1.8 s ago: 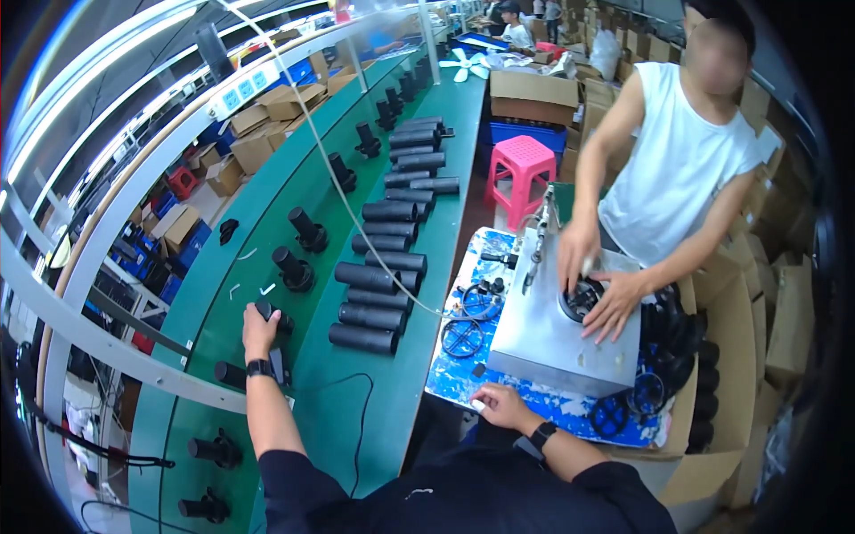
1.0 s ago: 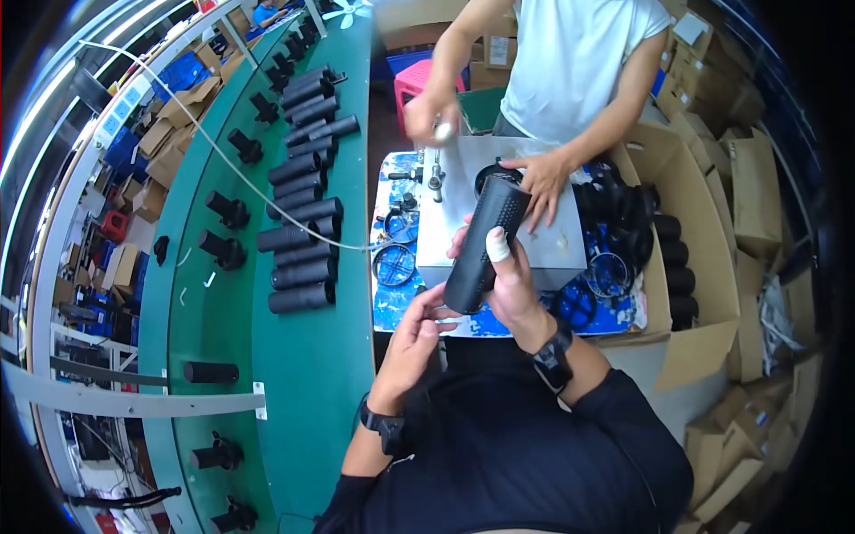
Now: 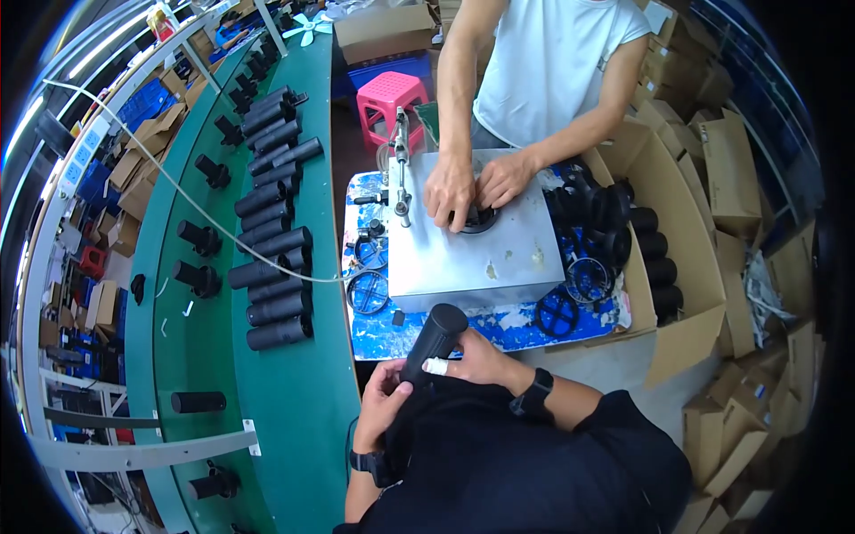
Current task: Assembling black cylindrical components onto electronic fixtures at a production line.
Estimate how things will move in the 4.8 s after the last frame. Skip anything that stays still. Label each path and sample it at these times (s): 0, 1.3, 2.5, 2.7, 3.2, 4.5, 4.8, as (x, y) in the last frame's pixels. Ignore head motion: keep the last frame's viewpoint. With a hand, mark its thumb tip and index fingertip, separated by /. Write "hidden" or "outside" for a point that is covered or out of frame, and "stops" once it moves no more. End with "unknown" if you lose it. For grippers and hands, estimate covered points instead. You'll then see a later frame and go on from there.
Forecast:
black cylindrical tube: (434, 344) (511, 206) (494, 171) (492, 176) (473, 188) (430, 284) (249, 348)
left hand: (408, 382)/(405, 362) (478, 234)/(476, 222) (473, 233)/(473, 225) (439, 252)/(442, 244) (374, 220)/(374, 212) (345, 377)/(311, 345) (268, 333)/(227, 312)
right hand: (426, 370)/(423, 337) (512, 225)/(491, 192) (489, 167)/(496, 154) (472, 189)/(491, 164) (458, 211)/(473, 169) (425, 320)/(401, 252) (374, 366)/(361, 336)

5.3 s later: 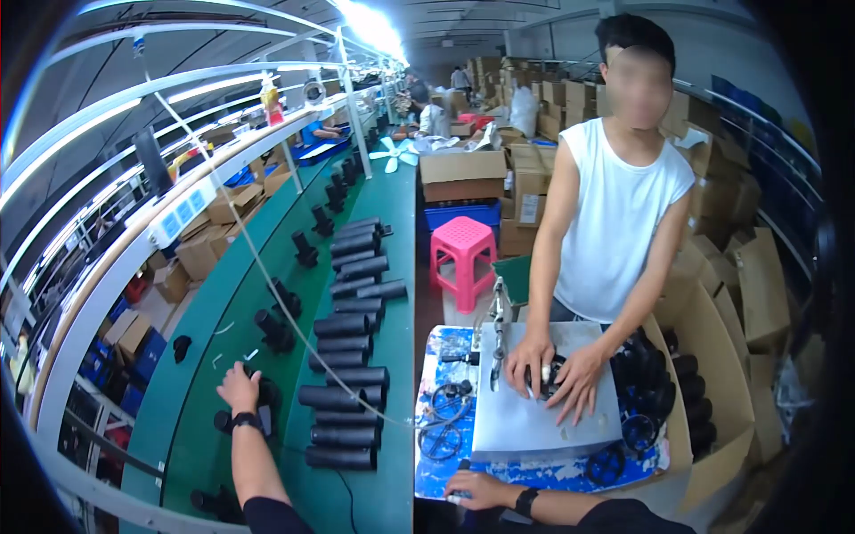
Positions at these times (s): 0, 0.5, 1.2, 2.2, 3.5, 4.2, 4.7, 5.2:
black cylindrical tube: (254, 383) (279, 333) stops
black cylindrical tube: (226, 422) (244, 444) (385, 517) (515, 432) (612, 397) (553, 355) stops
left hand: (255, 381)/(234, 366) (244, 457)/(229, 435) (367, 523)/(347, 504) (497, 479)/(489, 453) (463, 490)/(463, 481) (455, 488)/(458, 480) (441, 421)/(447, 416) (450, 356)/(445, 346)
right hand: (455, 499)/(445, 493) (422, 473)/(431, 419) (442, 529)/(433, 481) (509, 438)/(506, 409) (619, 388)/(608, 373) (536, 369)/(565, 337) (541, 385)/(552, 336) (539, 379)/(561, 338)

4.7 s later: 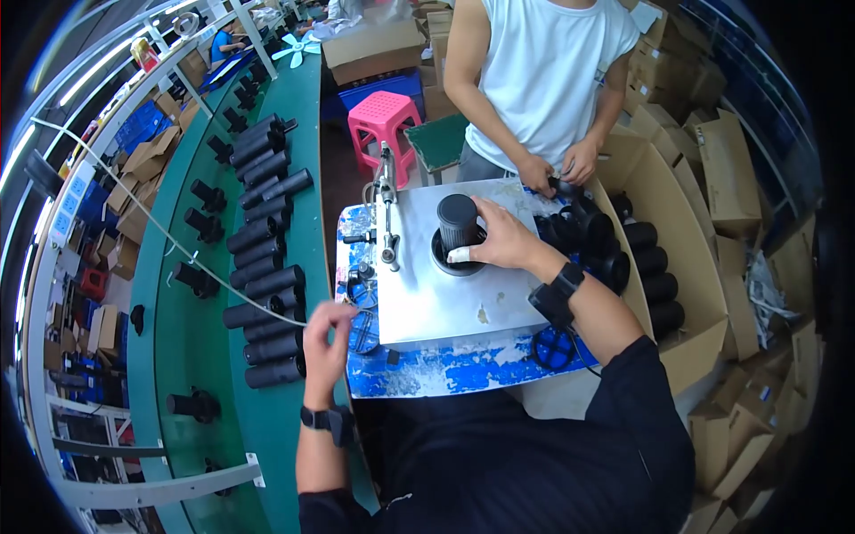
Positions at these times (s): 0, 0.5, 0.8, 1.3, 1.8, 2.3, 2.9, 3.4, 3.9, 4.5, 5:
black cylindrical tube: (458, 224) (461, 226) (450, 226) (439, 320) (183, 360) (182, 343) (182, 322) stops
black cylindrical tube: (251, 312) (251, 312) (251, 312) (251, 312) (251, 312) (251, 312) (225, 384) (406, 374) (424, 370) (426, 379) (430, 374)
left hand: (345, 316)/(350, 309) (358, 239)/(354, 229) (349, 251)/(343, 236) (341, 418)/(316, 391) (187, 341)/(164, 331) (207, 305)/(196, 287) (238, 400)/(204, 366) (392, 424)/(349, 377) (417, 420)/(396, 382) (422, 427)/(400, 390) (421, 419)/(400, 382)
right hand: (452, 259)/(460, 200) (448, 252)/(472, 202) (448, 249)/(469, 203) (416, 382)/(389, 283) (391, 387)/(381, 377) (403, 386)/(392, 383) (390, 393)/(379, 381) (402, 407)/(393, 370) (425, 375)/(420, 353) (422, 382)/(420, 364) (429, 383)/(427, 359)

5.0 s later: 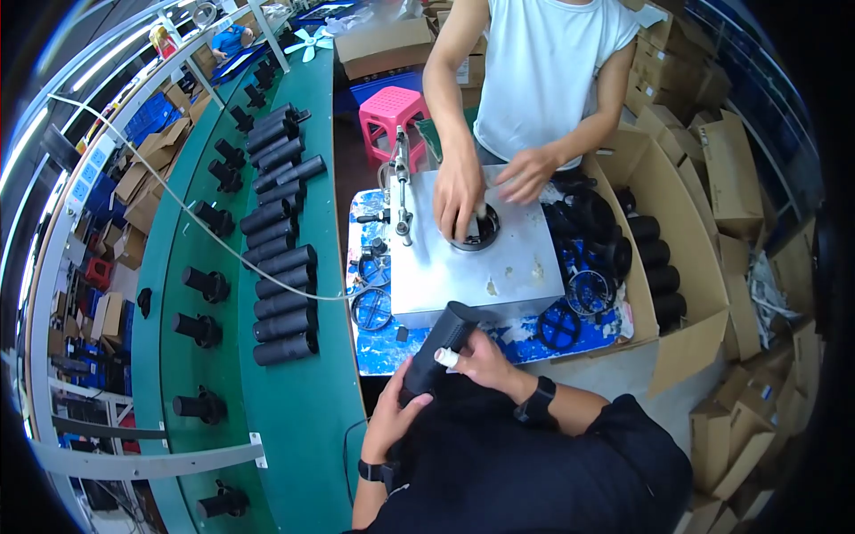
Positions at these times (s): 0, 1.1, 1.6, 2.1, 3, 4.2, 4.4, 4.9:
black cylindrical tube: (440, 351) (475, 204) (473, 202) (473, 203) (464, 218) (188, 419) stops
black cylindrical tube: (285, 350) (285, 350) (285, 350) (285, 350) (285, 350) (302, 342) (297, 356) (315, 396)
left hand: (430, 396)/(409, 359) (361, 236)/(360, 224) (374, 221)/(369, 214) (372, 222)/(369, 214) (346, 383)/(333, 356) (294, 367)/(274, 340) (290, 376)/(269, 352) (312, 420)/(290, 399)
right hand: (439, 355)/(438, 333) (465, 230)/(472, 186) (471, 234)/(470, 191) (466, 226)/(480, 193) (463, 250)/(459, 176) (398, 394)/(379, 383) (379, 486)/(354, 519) (375, 448)/(331, 420)

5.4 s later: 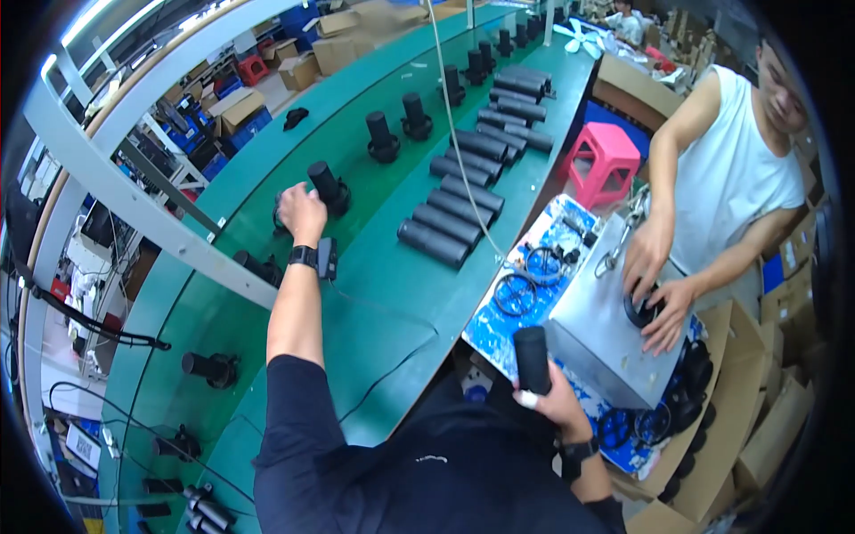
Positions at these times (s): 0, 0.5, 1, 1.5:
black cylindrical tube: (285, 211) (286, 208) (302, 218) (357, 222)
black cylindrical tube: (532, 359) (549, 379) (594, 359) (594, 370)
left hand: (320, 196)/(308, 185) (310, 228)/(302, 215) (319, 243)/(309, 227) (542, 391)/(550, 359)
right hand: (514, 399)/(523, 362) (533, 411)/(542, 380) (567, 382)/(579, 348) (577, 378)/(583, 356)

